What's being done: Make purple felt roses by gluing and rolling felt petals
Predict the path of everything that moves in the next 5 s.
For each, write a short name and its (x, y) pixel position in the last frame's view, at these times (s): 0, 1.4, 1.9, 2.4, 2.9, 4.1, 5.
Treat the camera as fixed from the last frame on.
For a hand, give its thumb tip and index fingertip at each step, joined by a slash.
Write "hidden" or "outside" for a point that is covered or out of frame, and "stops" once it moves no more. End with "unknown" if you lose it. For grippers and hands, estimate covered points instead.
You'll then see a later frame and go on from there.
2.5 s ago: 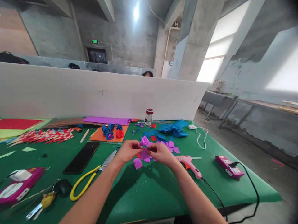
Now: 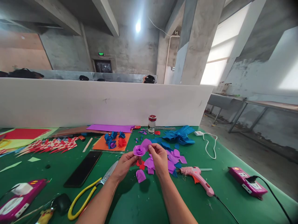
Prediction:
purple felt rose: (139, 151) (142, 147) (143, 147) (143, 147) (141, 148) (141, 145) (143, 145)
left hand: (139, 156)/(140, 160) (143, 156)/(142, 161) (143, 155)/(142, 160) (143, 155)/(142, 160) (141, 155)/(142, 160) (141, 153)/(142, 157) (137, 151)/(138, 149)
right hand: (149, 146)/(148, 148) (147, 149)/(147, 151) (147, 148)/(147, 151) (147, 149)/(146, 150) (145, 149)/(143, 149) (144, 154)/(143, 146) (142, 152)/(145, 144)

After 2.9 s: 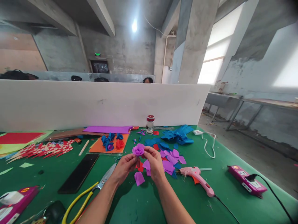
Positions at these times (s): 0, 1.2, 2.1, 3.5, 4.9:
left hand: (139, 157)/(140, 162) (139, 156)/(140, 160) (134, 153)/(136, 151) (134, 156)/(134, 155) (136, 159)/(136, 154)
right hand: (143, 151)/(141, 151) (142, 156)/(141, 148) (140, 154)/(143, 146) (138, 155)/(141, 150) (137, 158)/(138, 155)

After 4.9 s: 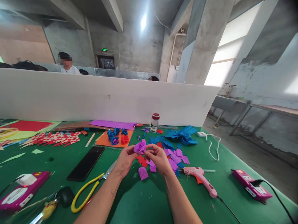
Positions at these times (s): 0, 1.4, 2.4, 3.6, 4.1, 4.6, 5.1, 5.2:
pink hot glue gun: (198, 174) (198, 174) (200, 165) (201, 174) (192, 179) (190, 181) stops
left hand: (142, 154)/(142, 149) (143, 151)/(141, 148) (148, 154)/(146, 155) (148, 155)/(146, 156) (148, 156)/(146, 156) (150, 156)/(147, 156) (149, 156)/(146, 157) (147, 154)/(145, 155)
right hand: (144, 152)/(144, 150) (157, 152)/(153, 147) (204, 174)/(203, 175) (202, 176)/(206, 181) (197, 179)/(199, 186) (187, 176)/(186, 178) (177, 166)/(178, 167) (177, 153)/(179, 155)

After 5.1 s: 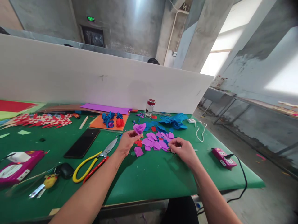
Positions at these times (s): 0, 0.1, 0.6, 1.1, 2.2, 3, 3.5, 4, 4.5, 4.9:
pink hot glue gun: (182, 150) (182, 150) (182, 150) (183, 152) (174, 136) (162, 137) stops
purple felt rose: (139, 129) (138, 128) (133, 126) (137, 127) (137, 128) (139, 129) stops
left hand: (144, 136)/(142, 137) (143, 135)/(141, 136) (139, 132)/(137, 132) (142, 134)/(139, 136) (142, 135)/(141, 135) (143, 137)/(142, 137) stops
right hand: (169, 144)/(170, 146) (171, 133)/(171, 135) (151, 116)/(151, 119) (188, 151)/(193, 157) (172, 142)/(167, 141) (158, 147)/(158, 139) stops

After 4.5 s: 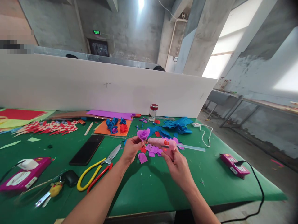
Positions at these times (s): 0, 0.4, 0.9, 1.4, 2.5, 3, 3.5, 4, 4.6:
pink hot glue gun: (166, 144) (166, 145) (166, 146) (165, 146) (171, 146) (190, 155) (194, 158) stops
right hand: (164, 152)/(164, 144) (165, 153)/(163, 145) (166, 154)/(163, 147) (166, 154)/(163, 148) (169, 153)/(170, 148) (189, 159)/(187, 159) (197, 162)/(197, 164) (161, 142)/(157, 140) (149, 149)/(147, 138)

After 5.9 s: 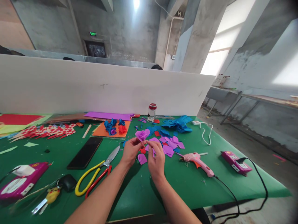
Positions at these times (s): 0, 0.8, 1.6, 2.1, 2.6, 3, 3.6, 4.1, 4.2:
purple felt rose: (142, 134) (144, 135) (141, 134) (143, 135) (144, 135) (146, 136) (144, 135) (147, 140) (147, 141)
right hand: (151, 147)/(146, 141) (146, 141)/(146, 140) (143, 144)/(145, 145) (145, 144)/(144, 144) (147, 143)/(147, 144) (148, 142)/(151, 140) (154, 137)/(147, 139) (147, 143)/(145, 143) (148, 144)/(146, 142)

